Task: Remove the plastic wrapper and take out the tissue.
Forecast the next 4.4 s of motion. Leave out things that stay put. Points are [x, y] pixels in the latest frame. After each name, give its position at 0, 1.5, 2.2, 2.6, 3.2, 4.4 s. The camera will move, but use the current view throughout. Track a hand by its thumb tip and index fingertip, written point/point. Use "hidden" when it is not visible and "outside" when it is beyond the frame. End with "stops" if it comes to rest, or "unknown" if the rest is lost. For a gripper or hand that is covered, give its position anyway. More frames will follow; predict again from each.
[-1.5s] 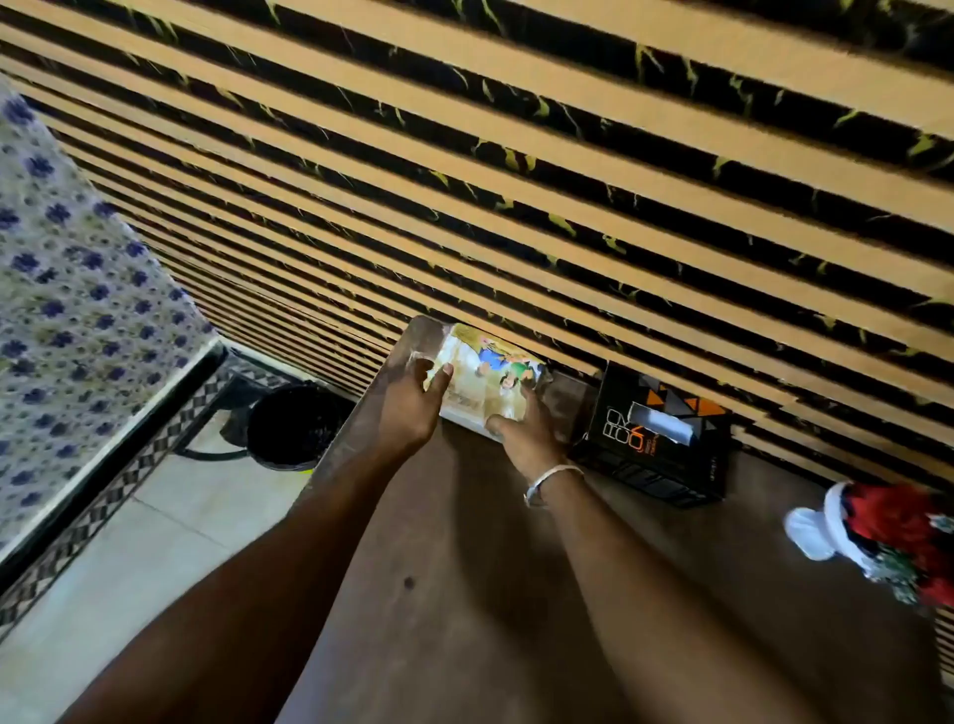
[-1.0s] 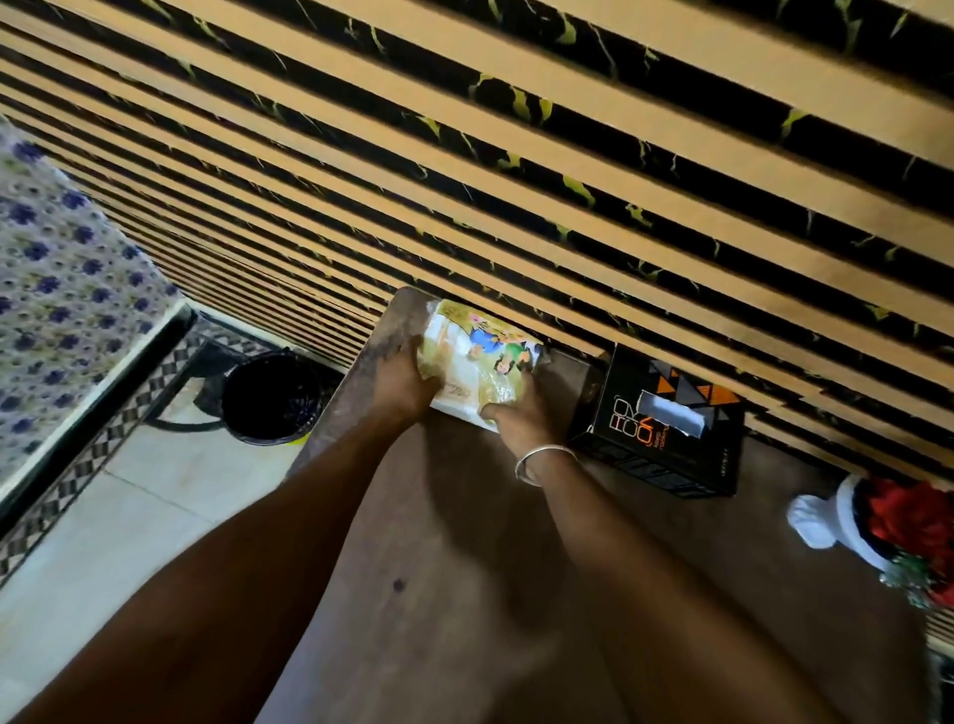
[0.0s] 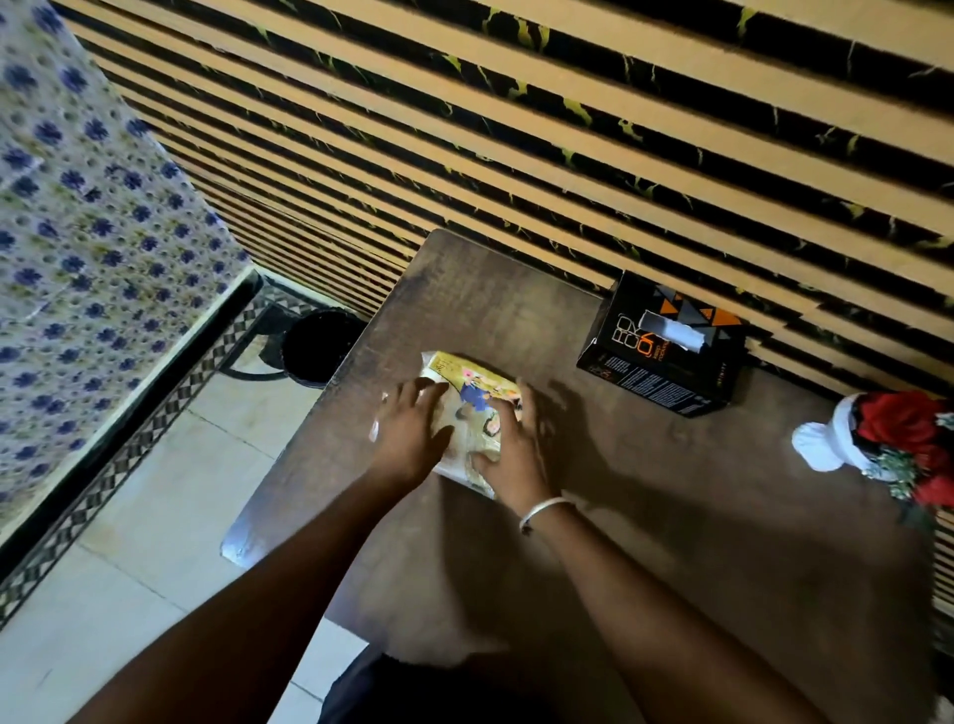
clear and yellow plastic wrapper: [468, 415] [441, 437] [447, 440] [442, 431] [446, 440] [514, 378]
stack of white tissues with orange border: [465, 422] [441, 429] [450, 429] [445, 425] [439, 436] [383, 402]
left hand: [446, 434]/[440, 388] [411, 520]/[411, 511] [397, 550]/[392, 555] [428, 487]/[436, 474] [448, 470]/[431, 466] [375, 423]/[373, 403]
right hand: [470, 459]/[488, 409] [440, 475]/[466, 495] [459, 463]/[473, 481] [439, 474]/[456, 486] [454, 413]/[471, 400] [562, 358]/[562, 367]

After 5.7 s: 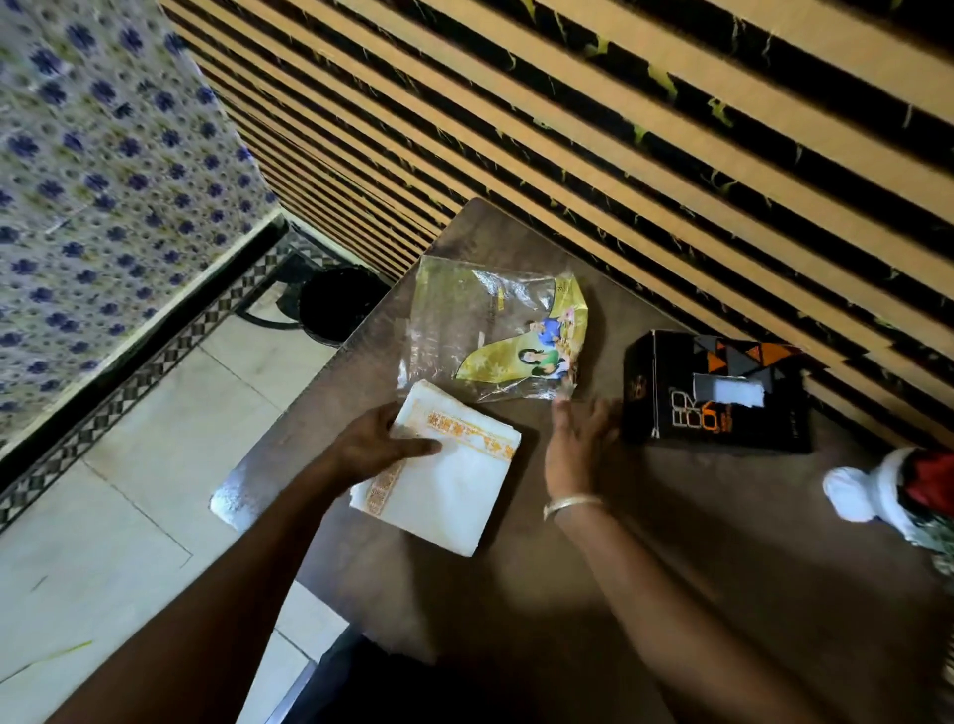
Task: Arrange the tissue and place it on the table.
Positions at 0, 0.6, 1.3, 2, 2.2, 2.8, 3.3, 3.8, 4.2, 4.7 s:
left hand: [439, 445]/[433, 423] [433, 480]/[421, 445] [416, 497]/[428, 466] [412, 455]/[394, 452] [400, 452]/[391, 448] [424, 554]/[429, 439] [433, 552]/[426, 440] [421, 542]/[408, 447] [438, 553]/[404, 448] [414, 463]/[379, 448]
right hand: [558, 396]/[598, 398] [456, 490]/[472, 465] [461, 501]/[482, 449] [473, 484]/[486, 483] [470, 476]/[487, 466] [456, 425]/[474, 388] [463, 430]/[470, 413] [469, 437]/[467, 411] [478, 424]/[468, 400] [490, 467]/[484, 455]

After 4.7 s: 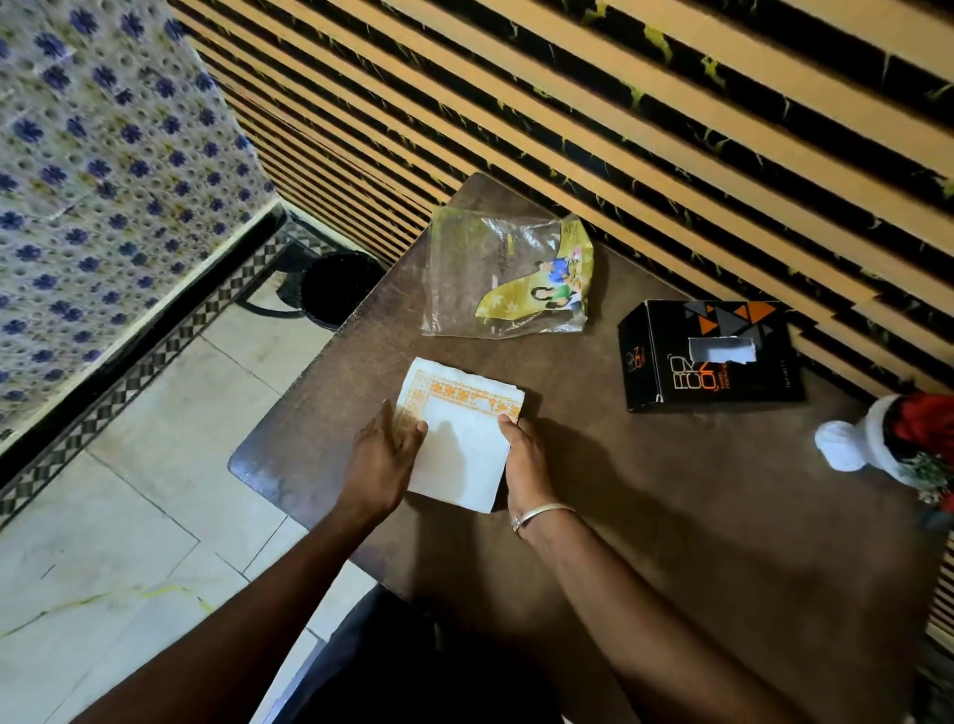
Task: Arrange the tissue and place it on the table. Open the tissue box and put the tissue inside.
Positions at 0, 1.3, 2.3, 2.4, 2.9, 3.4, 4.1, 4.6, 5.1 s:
black and orange tissue box: [711, 354] [721, 383] [733, 539] [732, 540] [724, 529] [730, 535] [727, 531] [729, 538] [725, 539]
left hand: [427, 415]/[391, 407] [675, 401]/[657, 379] [608, 546]/[630, 489] [617, 544]/[635, 488] [622, 533]/[652, 484] [553, 474]/[558, 439] [606, 567]/[587, 530] [641, 565]/[597, 491] [621, 554]/[596, 479]
right hand: [499, 421]/[492, 413] [740, 429]/[784, 426] [625, 555]/[746, 466] [616, 552]/[716, 438] [628, 551]/[693, 435] [623, 508]/[659, 446] [625, 517]/[666, 432] [651, 477]/[680, 424] [650, 578]/[674, 436]

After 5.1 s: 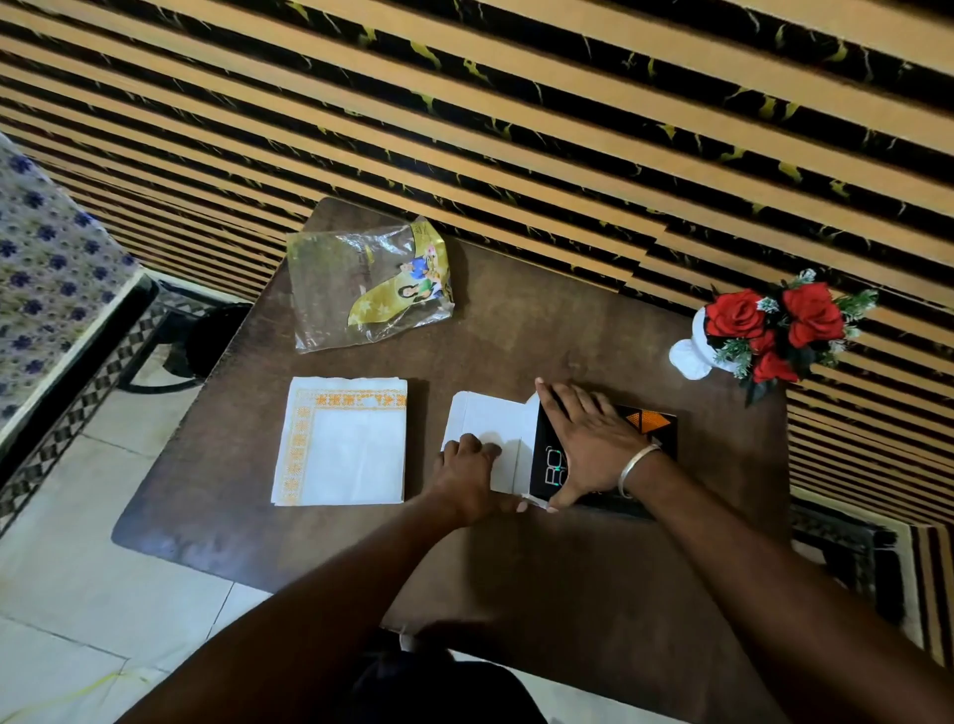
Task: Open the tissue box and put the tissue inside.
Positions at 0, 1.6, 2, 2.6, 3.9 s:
stack of white tissues with orange border: [341, 440] [347, 426] [419, 386] [448, 448] hidden
black and orange tissue box: [601, 455] [560, 455] [564, 456] [569, 452] [557, 455]
left hand: [523, 498]/[493, 442] [307, 431]/[328, 411] [364, 439]/[385, 437] [403, 459]/[408, 446] [517, 444]/[513, 426]
right hand: [547, 509]/[541, 381] [507, 516]/[493, 387] [505, 514]/[495, 396] [512, 501]/[514, 371] [497, 510]/[497, 383]

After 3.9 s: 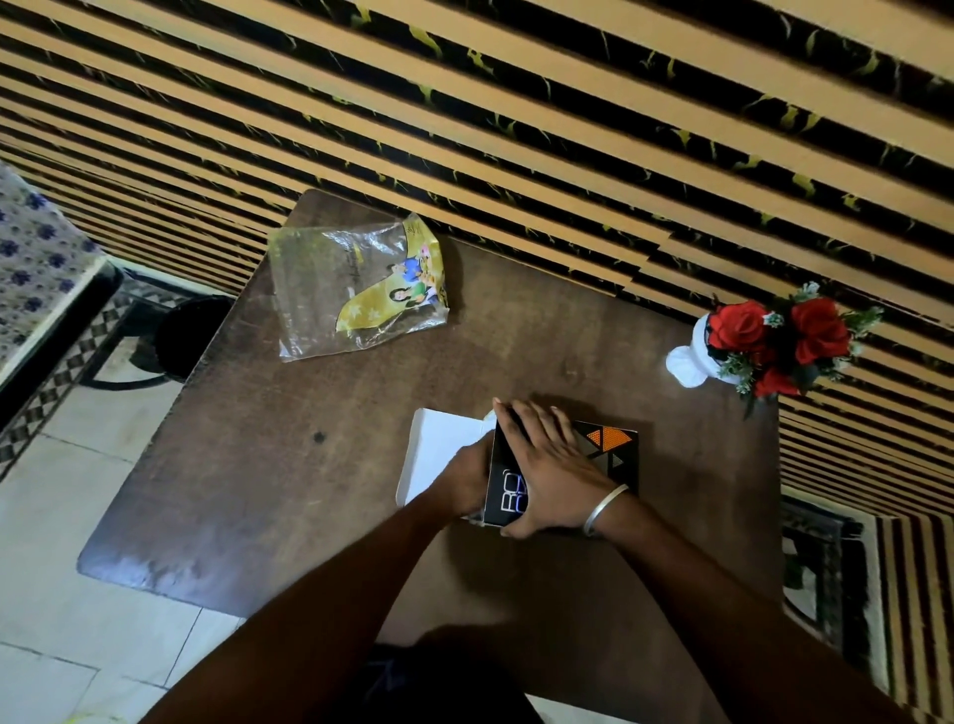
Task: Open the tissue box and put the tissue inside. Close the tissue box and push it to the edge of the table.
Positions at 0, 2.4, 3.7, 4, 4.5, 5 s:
black and orange tissue box: [560, 476] [566, 478] [557, 474] [563, 477] [563, 475] [570, 367]
left hand: [517, 461]/[511, 440] [458, 468]/[492, 439] [471, 449]/[475, 423] [517, 449]/[504, 431] [509, 452]/[505, 429] [524, 334]/[516, 322]
right hand: [499, 534]/[497, 399] [519, 542]/[520, 402] [586, 442]/[614, 416] [585, 442]/[616, 418] [623, 452]/[623, 459] [629, 366]/[634, 357]

